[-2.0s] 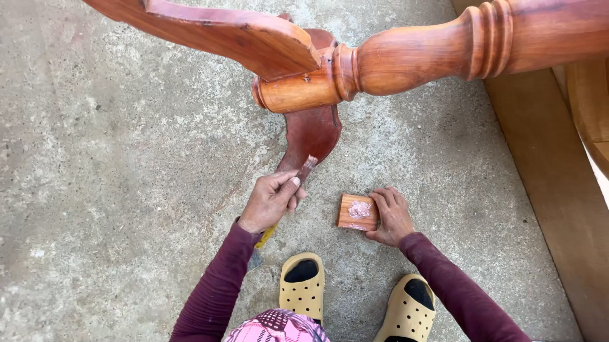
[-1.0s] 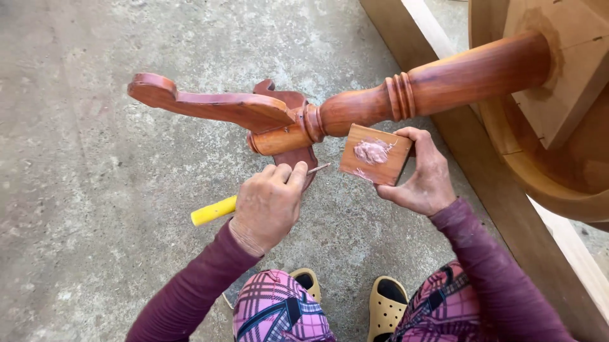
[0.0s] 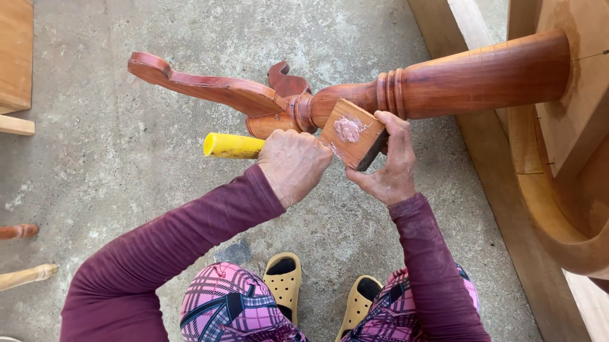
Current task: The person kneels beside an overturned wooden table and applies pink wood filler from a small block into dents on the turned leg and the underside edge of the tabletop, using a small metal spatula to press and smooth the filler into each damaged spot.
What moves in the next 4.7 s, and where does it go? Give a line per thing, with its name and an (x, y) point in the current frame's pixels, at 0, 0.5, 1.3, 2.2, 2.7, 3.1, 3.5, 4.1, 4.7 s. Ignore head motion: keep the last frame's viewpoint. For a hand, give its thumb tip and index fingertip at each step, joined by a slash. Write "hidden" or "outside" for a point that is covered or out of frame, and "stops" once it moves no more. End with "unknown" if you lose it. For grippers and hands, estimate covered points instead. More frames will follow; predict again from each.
yellow-handled metal chisel: (265, 149) (270, 150) (224, 78) (249, 68) (246, 69) (244, 67) (242, 66) (236, 50) (241, 137)
small wooden block with pink filler: (353, 134) (351, 133) (356, 125) (369, 100) stops
left hand: (312, 162)/(308, 164) (318, 164)/(314, 166) (256, 92)/(268, 92) (271, 94)/(275, 92) (271, 95)/(276, 91) (273, 94)/(275, 88) (271, 95)/(269, 85) (282, 81)/(278, 71) (264, 122)/(270, 109)
right hand: (347, 165)/(378, 113) (347, 164)/(376, 112) (349, 153)/(380, 102) (357, 131)/(399, 87) stops

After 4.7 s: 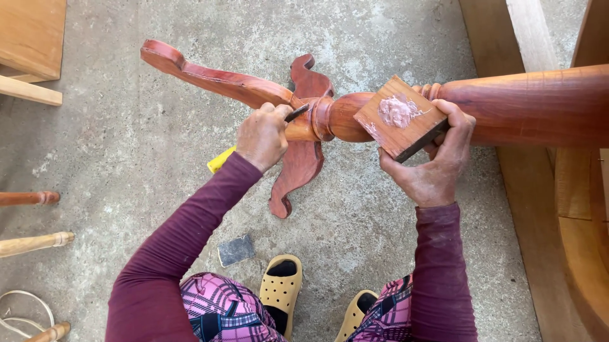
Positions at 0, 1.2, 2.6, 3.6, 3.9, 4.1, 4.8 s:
yellow-handled metal chisel: (257, 138) (286, 159) (267, 59) (275, 57) (269, 50) (273, 50) (290, 48)
left hand: (282, 124)/(290, 111) (300, 134)/(299, 131) (298, 89)/(300, 98) (300, 91)/(296, 93) (300, 84)/(295, 84) (298, 84)/(291, 90) (308, 84)/(300, 89)

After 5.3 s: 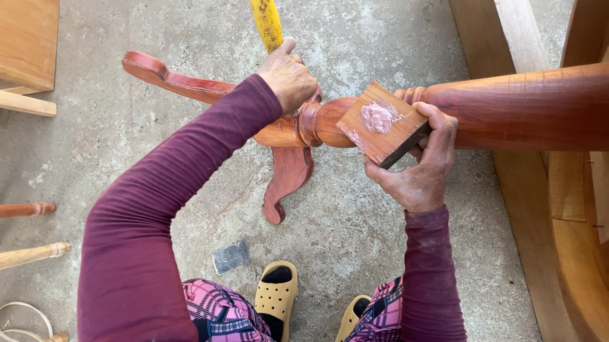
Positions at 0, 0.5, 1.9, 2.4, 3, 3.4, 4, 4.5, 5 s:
yellow-handled metal chisel: (279, 53) (252, 58) (263, 78) (225, 94) (245, 42) (269, 36) (281, 40) (281, 33) (217, 75)
small wooden block with pink filler: (383, 123) (384, 124) (386, 125) (387, 127) (382, 175) (365, 225) (348, 238) stops
left hand: (299, 89)/(293, 94) (285, 82)/(281, 89) (298, 99)/(292, 101) (268, 102)/(264, 100) (274, 71)/(270, 80) (292, 74)/(282, 84) (294, 83)/(287, 86) (294, 78)/(274, 77) (260, 100)/(254, 104)
right hand: (364, 154)/(418, 107) (365, 156)/(419, 108) (366, 156)/(421, 109) (367, 157)/(421, 109) (376, 209)/(413, 150) (359, 247)/(387, 213) (343, 259)/(366, 226) (351, 265)/(368, 232) (356, 263)/(372, 230)

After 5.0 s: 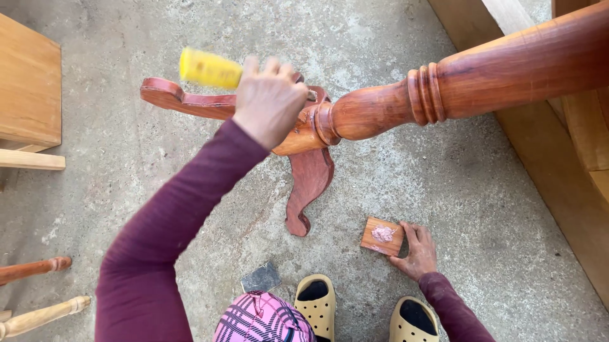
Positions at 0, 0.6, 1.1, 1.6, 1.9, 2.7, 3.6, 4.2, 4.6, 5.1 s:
yellow-handled metal chisel: (249, 80) (275, 179) (258, 201) (248, 198) (257, 178) (262, 171) (258, 164) (260, 162) (258, 162) (251, 178)
left hand: (290, 98)/(284, 103) (279, 158)/(291, 150) (258, 189)/(259, 172) (251, 188)/(250, 169) (270, 178)/(274, 166) (272, 173)/(277, 159) (271, 161)/(273, 149) (272, 159)/(266, 156) (270, 158)/(265, 157) (262, 169)/(260, 167)
right hand: (392, 260)/(402, 222) (410, 259)/(418, 220) (396, 186)/(393, 169) (392, 117)/(383, 61) (384, 109)/(377, 66) (392, 108)/(393, 74) (397, 107)/(396, 76) (400, 105)/(401, 75) (398, 104)/(399, 76) (396, 110)/(394, 78)

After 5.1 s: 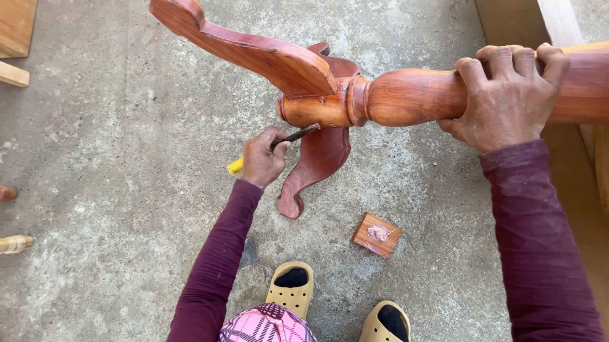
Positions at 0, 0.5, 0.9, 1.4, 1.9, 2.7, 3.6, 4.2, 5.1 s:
yellow-handled metal chisel: (273, 147) (292, 169) (297, 165) (299, 164) (300, 164) (303, 163) (297, 165) (281, 167) (265, 162)
left hand: (287, 141)/(286, 138) (306, 161)/(307, 142) (314, 163)/(317, 137) (316, 161)/(317, 136) (317, 161)/(318, 138) (315, 161)/(321, 138) (310, 162)/(313, 140) (294, 157)/(297, 141) (278, 152)/(283, 136)

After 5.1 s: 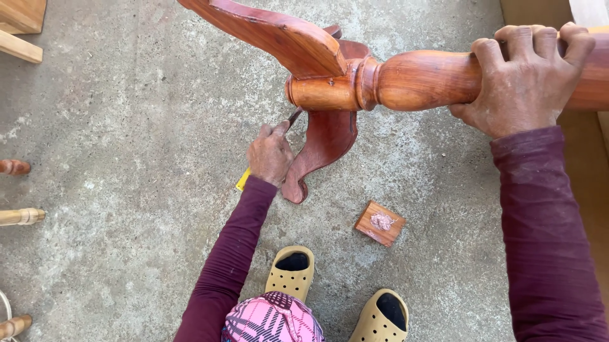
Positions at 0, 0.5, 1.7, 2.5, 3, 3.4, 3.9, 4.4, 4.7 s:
yellow-handled metal chisel: (269, 149) (268, 151) (305, 148) (336, 179) (348, 173) (326, 126) (314, 93) (316, 93) (319, 92)
left hand: (283, 140)/(288, 123) (280, 140)/(284, 123) (328, 145)/(343, 127) (354, 176)/(380, 155) (364, 179)/(384, 154) (345, 125)/(359, 104) (344, 93)/(346, 85) (349, 92)/(346, 88) (350, 91)/(346, 85)
right hand: (472, 105)/(489, 68) (468, 103)/(488, 68) (474, 98)/(492, 48) (488, 103)/(502, 57) (427, 218)/(454, 172) (392, 259)/(419, 218) stops

